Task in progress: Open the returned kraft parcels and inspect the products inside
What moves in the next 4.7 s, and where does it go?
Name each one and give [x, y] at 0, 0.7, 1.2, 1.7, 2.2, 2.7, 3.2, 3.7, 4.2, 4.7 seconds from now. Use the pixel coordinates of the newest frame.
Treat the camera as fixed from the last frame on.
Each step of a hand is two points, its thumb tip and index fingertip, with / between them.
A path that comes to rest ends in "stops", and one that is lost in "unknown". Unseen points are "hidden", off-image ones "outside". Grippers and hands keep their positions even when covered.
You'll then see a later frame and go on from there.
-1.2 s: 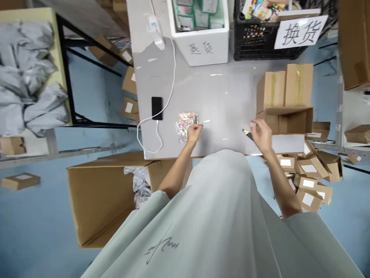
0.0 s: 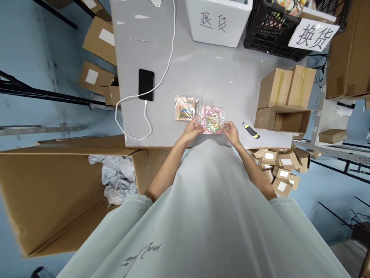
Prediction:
pink card pack: [212, 120] [219, 120] [219, 115] [219, 116] [218, 118] [228, 139] [226, 125] [227, 123] [226, 133] [225, 131]
clear plastic bag: [212, 120] [221, 120] [222, 115] [220, 117] [218, 118] [228, 139] [226, 126] [227, 125] [227, 132] [226, 131]
left hand: [206, 130]/[201, 119] [211, 127]/[207, 119] [213, 128]/[206, 122] [211, 128]/[205, 119] [208, 126]/[205, 118] [227, 130]/[222, 133] [228, 131]/[220, 135] [226, 129]/[217, 133] [228, 128]/[223, 130] [221, 130]/[217, 129]
right hand: [219, 127]/[222, 125] [234, 127]/[235, 129] [238, 123]/[238, 126] [234, 126]/[235, 124] [232, 131]/[228, 131] [224, 133]/[223, 136] [227, 132]/[227, 135] [228, 133]/[228, 136] [227, 130]/[226, 134] [238, 127]/[238, 129]

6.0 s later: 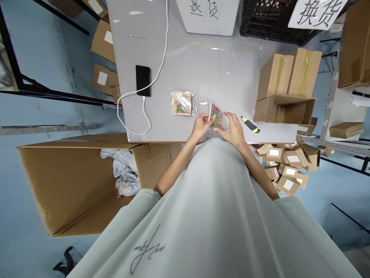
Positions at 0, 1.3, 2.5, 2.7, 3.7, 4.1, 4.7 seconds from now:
pink card pack: [216, 117] [195, 110] [211, 119] [216, 118] [227, 116] [238, 118] [238, 118]
clear plastic bag: [216, 119] [211, 115] [213, 123] [212, 120] [249, 109] [277, 117] [285, 111]
left hand: [216, 120]/[211, 118] [189, 117]/[181, 117] [197, 117]/[194, 121] [187, 112]/[186, 117] [232, 102]/[225, 110] [279, 105]/[268, 111] [279, 113]/[285, 106]
right hand: [215, 126]/[222, 115] [261, 106]/[256, 105] [221, 125]/[226, 126] [225, 122]/[230, 124] [252, 115]/[262, 98] [281, 120]/[270, 120] [282, 116]/[279, 118]

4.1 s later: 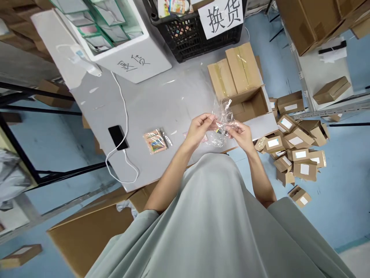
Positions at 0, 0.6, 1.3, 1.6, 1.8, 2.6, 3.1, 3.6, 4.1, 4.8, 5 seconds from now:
pink card pack: [205, 139] [205, 139] [205, 139] [192, 137] [198, 135] stops
orange card pack with blue-green picture: [155, 141] [155, 141] [155, 141] [153, 140] [157, 140] [164, 145] [169, 151] [177, 147] [171, 142] [174, 138] [174, 138]
clear plastic bag: [220, 125] [246, 107] [243, 110] stops
clear plastic bag: [158, 141] [158, 141] [158, 141] [156, 139] [160, 139] [165, 145] [172, 150] [184, 145] [181, 138] [185, 134] [183, 133]
left hand: [216, 114]/[215, 121] [239, 111]/[243, 101] [221, 119]/[224, 115] [159, 147]/[158, 142] [151, 153]/[149, 148] [157, 155]/[157, 150] [153, 162]/[160, 153] [159, 160]/[164, 152] [162, 154]/[163, 146] [164, 150]/[165, 144] [160, 152]/[163, 145]
right hand: [225, 127]/[223, 127] [246, 112]/[247, 114] [233, 111]/[235, 106] [178, 143]/[176, 141] [170, 148]/[169, 146] [162, 150]/[163, 151] [163, 159]/[171, 154] [178, 143]/[185, 143] [185, 147]/[192, 141] [189, 134]/[200, 137] [191, 134]/[195, 125]

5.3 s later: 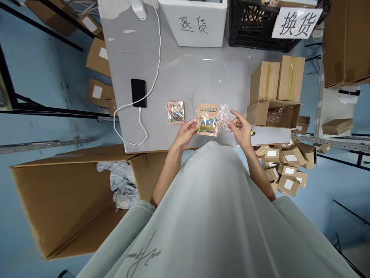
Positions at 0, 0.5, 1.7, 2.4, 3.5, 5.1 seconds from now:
orange card pack with blue-green picture: [208, 120] [215, 128] [216, 128] [213, 126] [206, 129] [225, 134]
clear plastic bag: [214, 120] [215, 127] [216, 127] [213, 127] [208, 127] [213, 128]
left hand: [202, 125]/[200, 122] [217, 122]/[214, 123] [209, 126]/[207, 125] [210, 128]/[206, 131] [212, 130]/[206, 131] [190, 125]/[186, 127]
right hand: [225, 120]/[227, 111] [211, 126]/[214, 118] [219, 120]/[223, 126] [214, 131]/[219, 138] [215, 125]/[222, 128] [233, 128]/[235, 131]

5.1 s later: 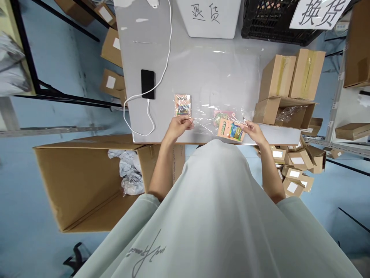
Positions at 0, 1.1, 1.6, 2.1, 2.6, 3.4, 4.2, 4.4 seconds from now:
orange card pack with blue-green picture: [231, 130] [235, 131] [233, 133] [237, 132] [232, 121] [227, 118] stops
clear plastic bag: [219, 124] [221, 125] [224, 127] [231, 124] [252, 111] [295, 115] [290, 114] [289, 117]
left hand: [196, 119]/[191, 121] [204, 128]/[204, 125] [218, 133]/[218, 129] [226, 133]/[224, 131] [226, 117]/[220, 121] [245, 117]/[239, 97] [290, 121]/[289, 118] [276, 117]/[277, 112]
right hand: [239, 125]/[241, 128] [244, 121]/[244, 126] [241, 121]/[241, 127] [248, 117]/[243, 121] [268, 113]/[262, 121] [335, 124]/[327, 124] [282, 122]/[280, 121] [284, 122]/[284, 122]

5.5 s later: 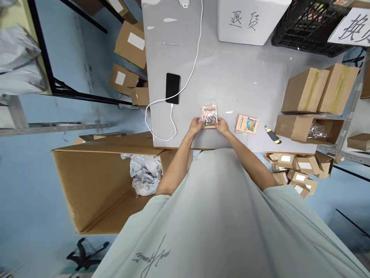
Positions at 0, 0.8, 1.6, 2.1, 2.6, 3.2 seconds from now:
orange card pack with dark picture: [209, 117] [247, 130] [251, 127] [249, 131] [245, 129] [247, 125]
left hand: [206, 121]/[203, 119] [243, 131]/[239, 129] [243, 125]/[238, 125] [239, 126]/[235, 131] [238, 128]/[233, 131] [246, 143]/[242, 124]
right hand: [211, 122]/[212, 121] [260, 133]/[255, 125] [279, 143]/[275, 143] [276, 139]/[273, 142] [269, 134]/[267, 139] [267, 133]/[265, 127]

